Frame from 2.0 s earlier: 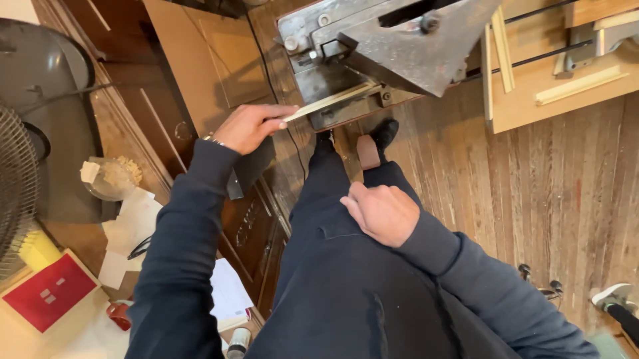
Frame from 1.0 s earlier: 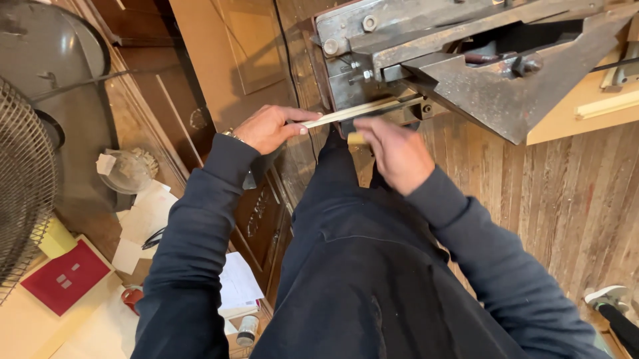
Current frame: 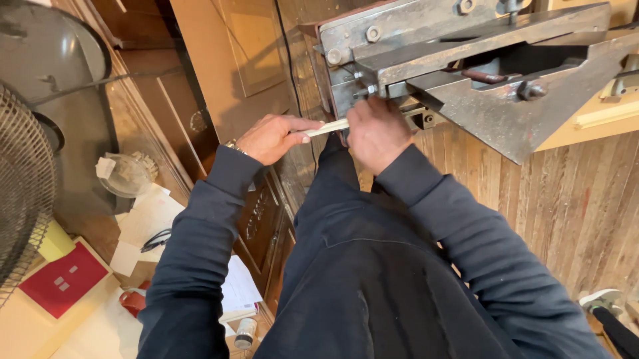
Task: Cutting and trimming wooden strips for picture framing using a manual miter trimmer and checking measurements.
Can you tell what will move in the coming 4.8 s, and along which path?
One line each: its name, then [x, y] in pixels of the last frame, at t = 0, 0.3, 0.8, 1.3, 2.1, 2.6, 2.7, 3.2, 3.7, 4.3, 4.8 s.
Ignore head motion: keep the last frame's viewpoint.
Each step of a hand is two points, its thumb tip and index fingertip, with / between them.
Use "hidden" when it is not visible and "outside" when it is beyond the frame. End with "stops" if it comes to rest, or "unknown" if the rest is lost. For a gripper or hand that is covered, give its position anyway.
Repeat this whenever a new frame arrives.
pale wooden molding strip: [344, 124] [343, 122] [348, 120] [352, 120] [353, 120] [355, 119] [353, 121] [353, 122] [325, 130] [329, 133] [336, 132]
left hand: [305, 138]/[320, 123] [306, 137]/[322, 122] [307, 136]/[323, 120] [306, 137]/[322, 123] [307, 138]/[322, 123] [306, 137]/[321, 123] [306, 137]/[322, 123] [305, 136]/[319, 121] [211, 159]/[198, 135] [271, 144]/[262, 136] [238, 157]/[238, 146]
right hand: [352, 126]/[355, 123] [336, 140]/[352, 125] [341, 144]/[364, 112] [346, 150]/[372, 104] [346, 152]/[371, 105] [346, 153]/[371, 105] [346, 152]/[370, 105] [350, 156]/[365, 108] [355, 159]/[374, 115] [363, 161]/[381, 118] [364, 165]/[387, 117]

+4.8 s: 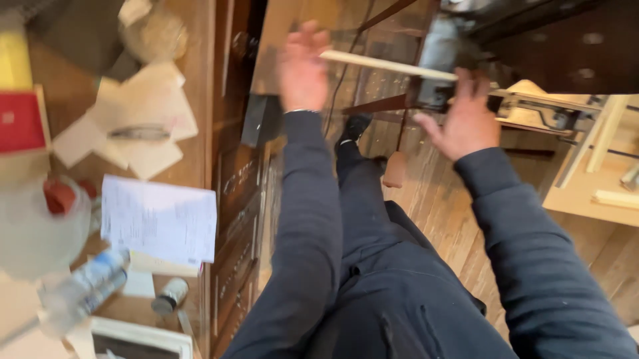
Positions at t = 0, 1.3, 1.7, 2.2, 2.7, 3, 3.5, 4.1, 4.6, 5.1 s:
pale wooden molding strip: [404, 68] [448, 78] [449, 75] [447, 78] [448, 77] [444, 77] [449, 76] [449, 76] [450, 81] [451, 81]
left hand: [293, 44]/[299, 34] [416, 70]/[433, 66] [415, 68]/[433, 64] [407, 68]/[431, 66] [406, 65]/[429, 61] [400, 65]/[423, 63] [402, 68]/[423, 67] [406, 67]/[427, 66] stops
right hand: [416, 117]/[465, 69] [431, 110]/[466, 66] [432, 110]/[465, 68] [429, 113]/[462, 68] [429, 112]/[461, 69] [431, 112]/[460, 72] [437, 105]/[470, 69] [434, 108]/[468, 72] [433, 110]/[468, 75] [430, 113]/[466, 78]

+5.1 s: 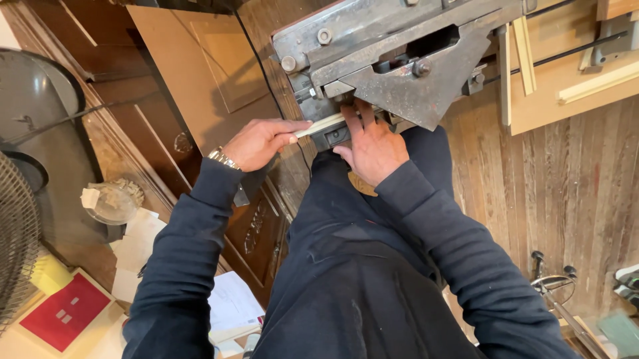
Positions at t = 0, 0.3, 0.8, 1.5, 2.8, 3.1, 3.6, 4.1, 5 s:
pale wooden molding strip: [336, 119] [335, 118] [336, 118] [341, 114] [239, 207] [334, 227] [535, 199] [527, 186] [506, 128]
short yellow pencil: hidden hidden hidden hidden hidden hidden [477, 223] [503, 202] [548, 99]
left hand: [292, 137]/[309, 123] [294, 136]/[309, 123] [294, 136]/[312, 121] [299, 136]/[312, 122] [237, 232]/[208, 226] [316, 250]/[306, 251] [498, 235]/[496, 218] [508, 229]/[506, 209] [502, 176]/[495, 159]
right hand: [337, 151]/[348, 106] [337, 151]/[349, 107] [338, 151]/[351, 107] [340, 150]/[352, 107] [364, 147]/[361, 145] [415, 209]/[411, 205] [479, 215]/[468, 206] [498, 212]/[477, 186] [524, 59]/[543, 43]

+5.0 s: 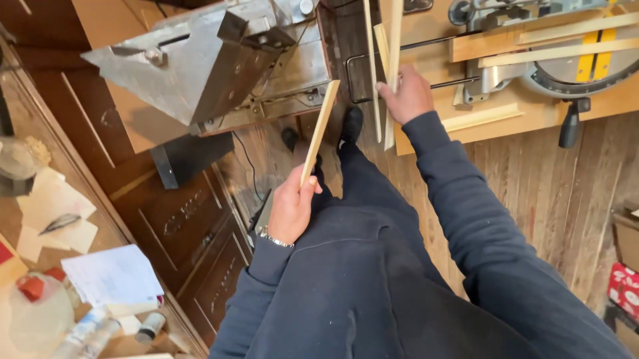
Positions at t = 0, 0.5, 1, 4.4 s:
pale wooden molding strip: [318, 137] [335, 136] [361, 105] hidden
short yellow pencil: [390, 122] [419, 79] [408, 116] hidden
left hand: [310, 179]/[311, 164] [334, 176]/[331, 162] [354, 157]/[350, 142] [264, 345]/[267, 351]
right hand: [380, 86]/[398, 75] [407, 77]/[420, 74] [388, 119]/[386, 116] [477, 123]/[482, 135]

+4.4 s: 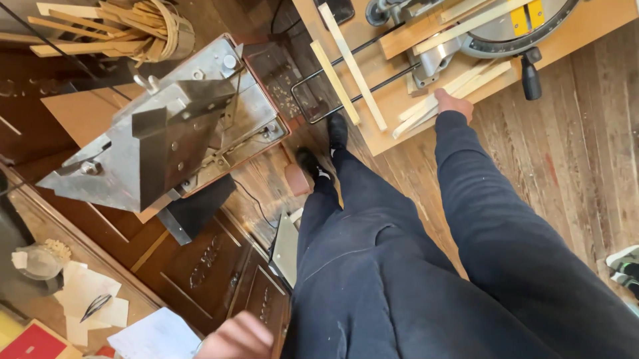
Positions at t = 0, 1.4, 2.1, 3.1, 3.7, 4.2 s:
bundle of mitered wooden strips: [451, 97] [496, 152] outside outside outside outside
left hand: [230, 358]/outside [396, 229]/[398, 209] outside outside outside outside
right hand: [437, 92]/[449, 102] [474, 154]/[471, 154] outside outside outside outside

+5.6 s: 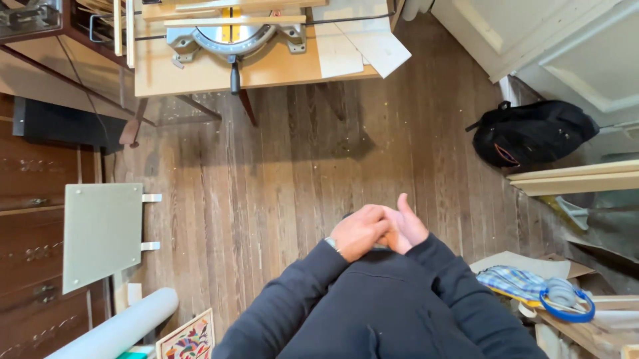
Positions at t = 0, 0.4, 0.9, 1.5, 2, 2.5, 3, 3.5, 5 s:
pair of wooden strips: hidden hidden hidden [426, 47] [171, 76] [179, 51] [187, 58] stops
short yellow pencil: hidden [305, 189] hidden hidden [141, 152] [128, 168] [133, 158] [142, 139] hidden
left hand: [385, 242]/[390, 231] [315, 185]/[315, 179] [316, 144]/[316, 140] [250, 115]/[255, 111] [138, 151]/[148, 146] [125, 166]/[135, 163] [129, 156]/[140, 154] [139, 136]/[150, 134] [265, 106]/[275, 94]
right hand: [404, 195]/[364, 209] [367, 134]/[367, 135] outside [422, 74]/[439, 59] [188, 101]/[186, 97] [181, 71]/[185, 69] [183, 70]/[190, 73] [198, 76]/[198, 87] outside

